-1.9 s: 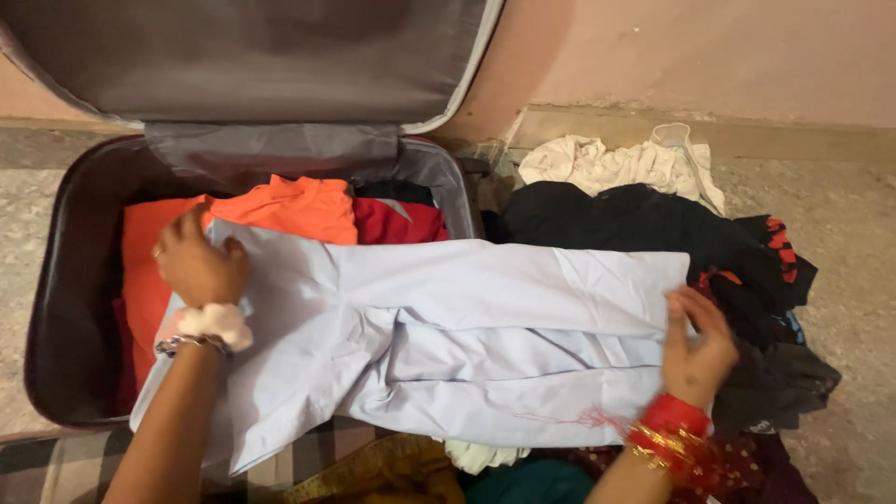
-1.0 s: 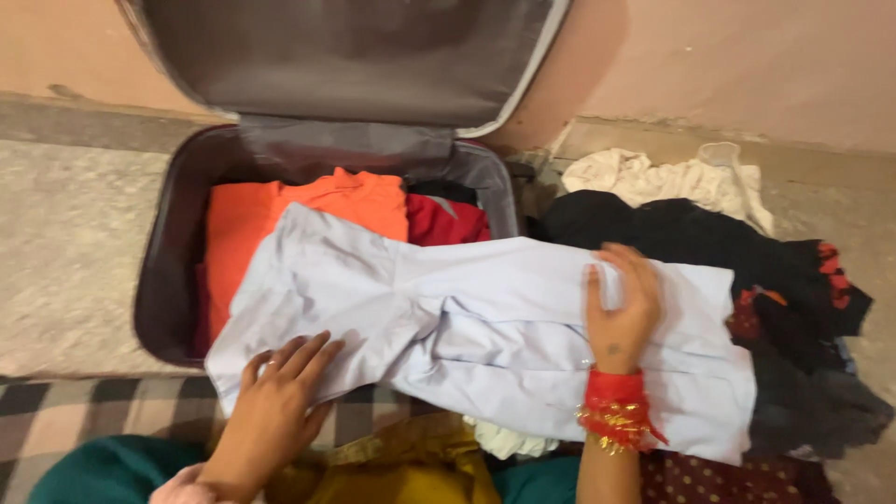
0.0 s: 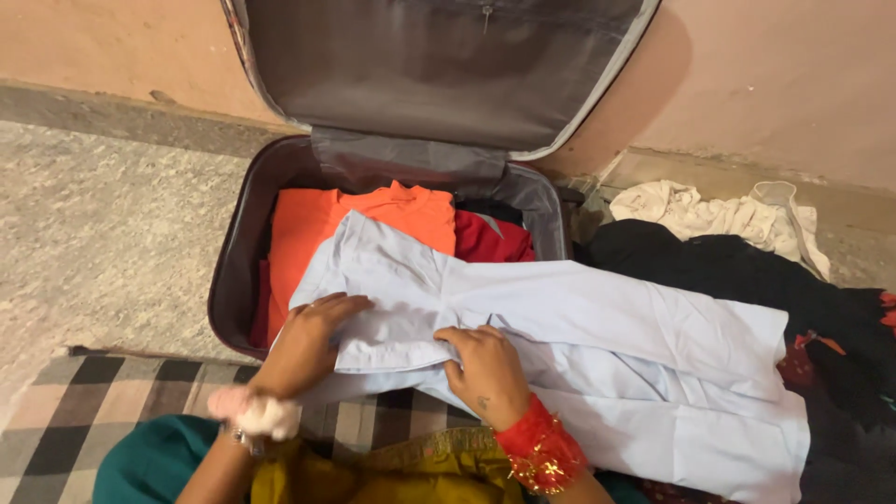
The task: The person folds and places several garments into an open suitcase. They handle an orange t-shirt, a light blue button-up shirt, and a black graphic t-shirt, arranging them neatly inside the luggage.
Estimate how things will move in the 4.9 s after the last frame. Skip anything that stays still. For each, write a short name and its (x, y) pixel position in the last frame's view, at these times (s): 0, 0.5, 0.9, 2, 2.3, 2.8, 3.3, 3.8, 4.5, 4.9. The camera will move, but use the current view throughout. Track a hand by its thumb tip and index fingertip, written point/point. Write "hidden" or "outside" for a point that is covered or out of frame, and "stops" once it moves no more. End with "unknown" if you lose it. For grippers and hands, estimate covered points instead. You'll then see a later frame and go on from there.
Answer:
light blue button-up shirt: (539, 343) (537, 348) (547, 352) (502, 342) (495, 339) (506, 343) (483, 337) (462, 315) (409, 316) (413, 326)
left hand: (335, 342)/(370, 310) (414, 265)/(409, 260) (426, 311)/(424, 289) (716, 471)/(726, 439) (723, 475)/(746, 450) (700, 337)/(710, 314) (583, 324)/(610, 318) (464, 255)/(515, 249) (274, 222)/(331, 221) (310, 279)/(327, 241)
right hand: (455, 364)/(442, 339) (476, 345)/(496, 300) (515, 353)/(515, 326) (782, 428)/(779, 453) (779, 409)/(766, 414) (762, 386)/(781, 358) (671, 353)/(667, 316) (477, 312)/(509, 250) (322, 268)/(346, 234) (516, 303)/(542, 308)

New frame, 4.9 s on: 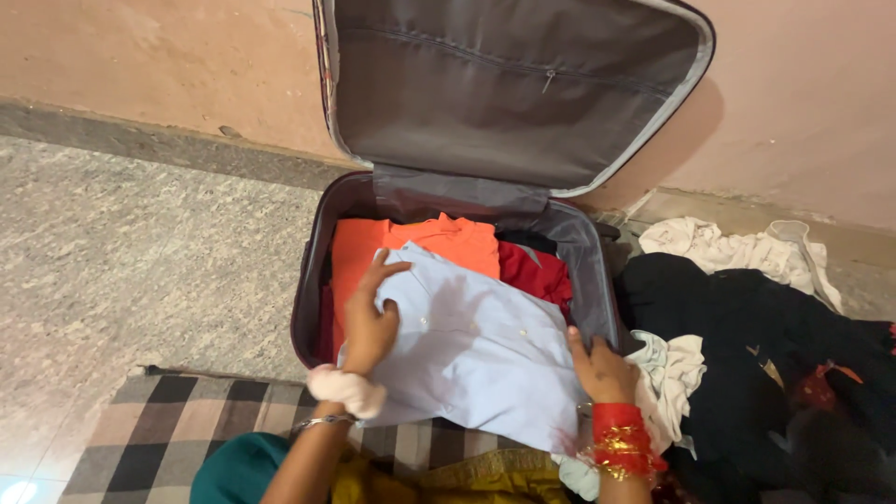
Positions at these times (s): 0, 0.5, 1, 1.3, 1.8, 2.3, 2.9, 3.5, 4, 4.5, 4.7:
light blue button-up shirt: (473, 350) (466, 347) (471, 345) (476, 329) (393, 310) (419, 264) (465, 282) (463, 280) stops
left hand: (382, 306)/(401, 270) (397, 327)/(425, 296) (410, 316)/(426, 296) (432, 289)/(453, 277) (353, 335)/(383, 317) (381, 286)/(416, 274) (403, 289)/(381, 274) (421, 369)/(433, 323) (414, 364)/(420, 324) (408, 366)/(420, 327) (409, 362)/(421, 351)
right hand: (566, 328)/(586, 332) (563, 339)/(572, 363) (575, 325)/(580, 322) (529, 271)/(535, 253) (391, 448)/(409, 378) (526, 322)/(501, 308) (551, 326)/(563, 316) (551, 333)/(564, 324) (578, 289)/(568, 279) (556, 307)/(552, 296) (555, 306)/(551, 295)

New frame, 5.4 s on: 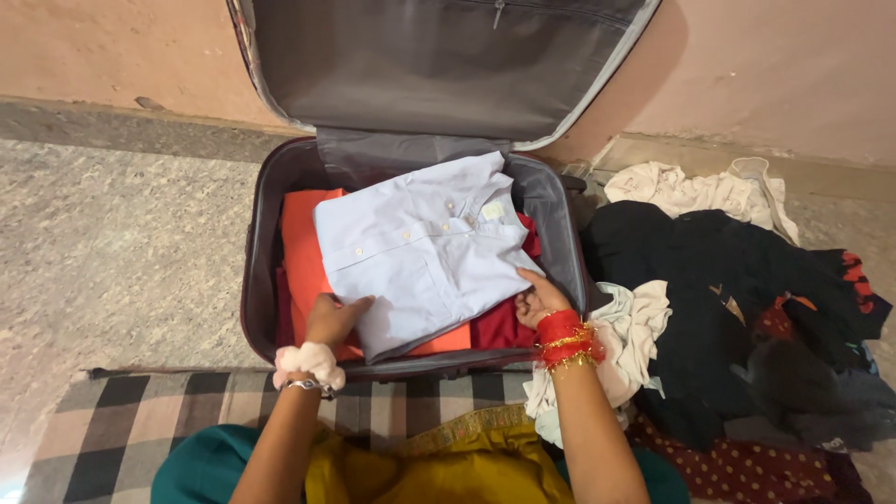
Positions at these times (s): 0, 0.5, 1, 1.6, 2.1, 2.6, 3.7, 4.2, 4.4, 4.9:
light blue button-up shirt: (424, 252) (432, 261) (442, 257) (449, 266) (463, 262) (451, 278) (457, 283) (473, 237) (494, 190) (529, 212)
left hand: (370, 300)/(341, 300) (371, 301)/(358, 305) (366, 274)/(363, 288) (363, 296)/(348, 289) (383, 239)/(367, 221) (479, 196)/(461, 184) (457, 258)/(477, 243) (407, 177)/(424, 155) (379, 151)/(385, 119) (418, 160)/(394, 120)
right hand: (518, 269)/(519, 274) (527, 278)/(525, 277) (531, 270)/(525, 265) (534, 254)/(531, 252) (541, 257)/(537, 257) (533, 271)/(544, 273) (539, 262)/(549, 256) (568, 232)/(574, 213) (610, 192)/(622, 165) (662, 179)/(669, 152)

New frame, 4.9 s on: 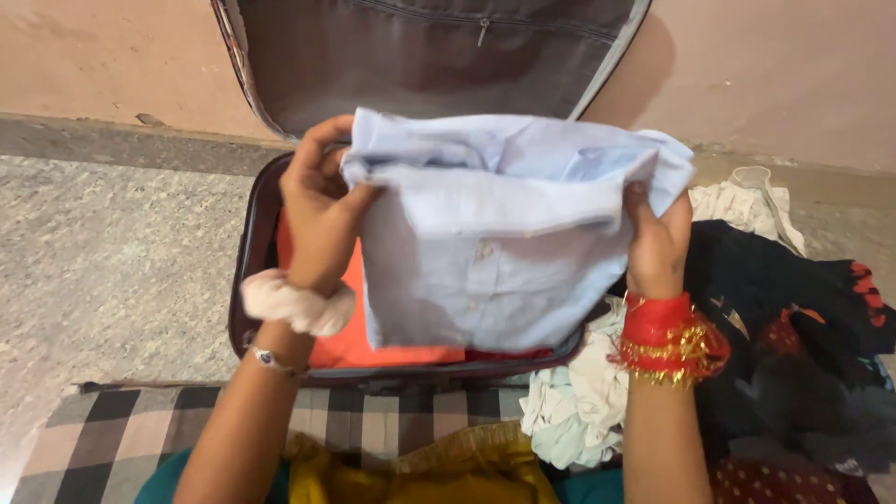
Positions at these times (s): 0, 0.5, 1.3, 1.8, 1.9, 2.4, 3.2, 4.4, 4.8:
light blue button-up shirt: (497, 224) (456, 287) (455, 280) (452, 259) (455, 265) (457, 266) (458, 265) (451, 272) (449, 276)
left hand: (381, 173)/(358, 135) (401, 223)/(389, 219) (391, 218)/(379, 203) (416, 360)/(413, 330) (417, 362)/(416, 335) (436, 340)/(403, 361) (428, 348)/(403, 363) (437, 244)/(419, 210) (435, 246)/(417, 212)
right hand: (632, 190)/(639, 163) (527, 239)/(535, 229) (520, 236)/(538, 210) (510, 353)/(512, 332) (524, 356)/(516, 330) (515, 347)/(517, 343) (480, 346)/(508, 352) (461, 249)/(484, 221) (461, 245)/(484, 218)

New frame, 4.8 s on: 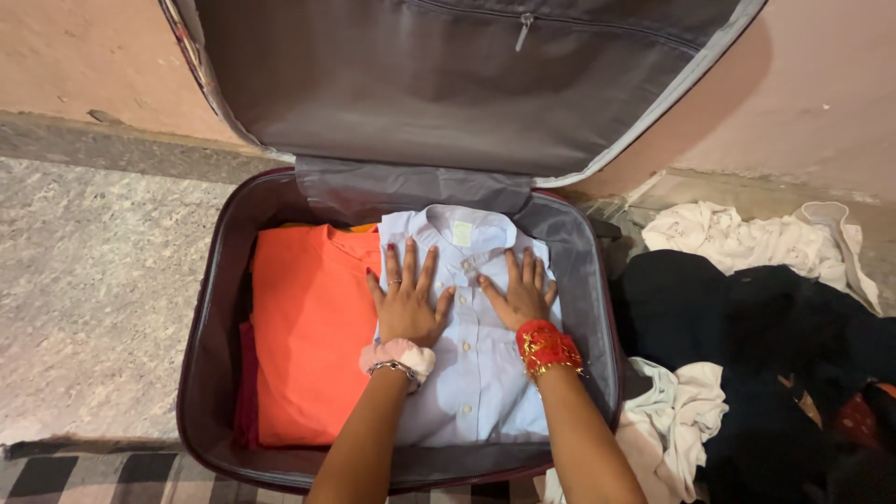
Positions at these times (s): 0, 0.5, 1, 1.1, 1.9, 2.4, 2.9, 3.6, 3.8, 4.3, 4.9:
light blue button-up shirt: (466, 329) (461, 330) (456, 325) (452, 324) (559, 482) stops
black graphic t-shirt: (767, 392) (767, 392) (767, 392) (767, 392) (767, 392) (767, 392) (767, 392) (744, 395) (734, 397) (818, 407) (637, 409)
crumpled white and pale mint garment: (665, 431) (665, 431) (665, 431) (665, 431) (665, 431) (665, 431) (645, 472) outside stops
left hand: (450, 290)/(431, 246) (449, 290)/(430, 248) (449, 290)/(430, 248) (450, 290)/(430, 249) (468, 297)/(442, 267) (485, 407)/(482, 395) outside/(636, 474) (715, 444)/(717, 408) (698, 465)/(694, 417) outside (612, 312)/(607, 280)
right hand: (480, 281)/(509, 248) (530, 264)/(544, 269) (497, 280)/(510, 269) (476, 315)/(491, 315) (481, 443)/(488, 432) (632, 421)/(636, 409) (623, 433)/(641, 400) (766, 437)/(769, 429) (748, 438)/(746, 426) (776, 467)/(865, 465) (708, 412)/(703, 377)

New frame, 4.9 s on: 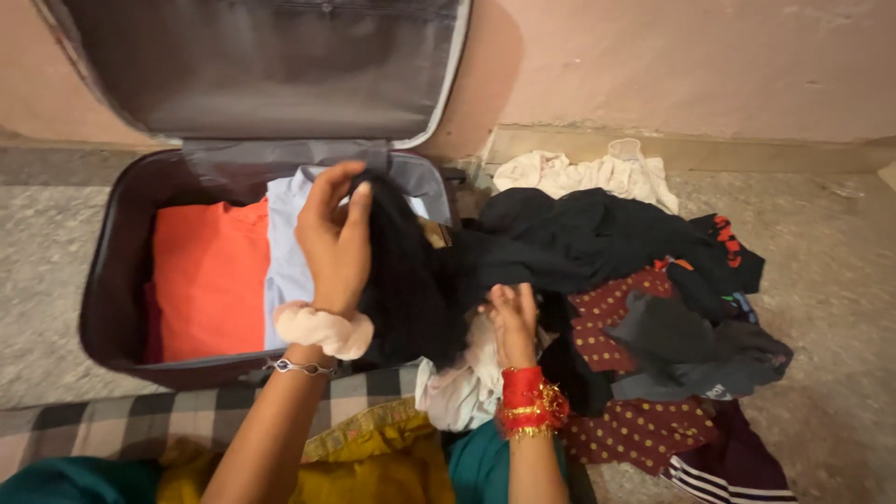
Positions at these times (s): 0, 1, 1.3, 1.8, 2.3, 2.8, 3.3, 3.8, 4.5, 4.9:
black graphic t-shirt: (434, 280) (456, 289) (452, 292) (454, 288) (442, 281) (466, 322) (444, 327) (428, 322) (403, 312) (360, 316)
left hand: (361, 188)/(353, 168) (316, 290)/(368, 279) (360, 291)/(363, 272) (364, 294)/(362, 283) (337, 278)/(350, 278) (343, 408)/(364, 369) (298, 373)/(319, 355) (407, 371)/(410, 322) (252, 361)/(220, 312) (98, 344)/(103, 308)
right hand: (506, 289)/(508, 269) (521, 299)/(510, 294) (471, 312)/(492, 304) (567, 298)/(551, 282) (464, 310)/(475, 280) (582, 302)/(571, 298) (491, 321)/(501, 314) (459, 373)/(461, 359) (492, 307)/(551, 286) (589, 299)/(583, 297)

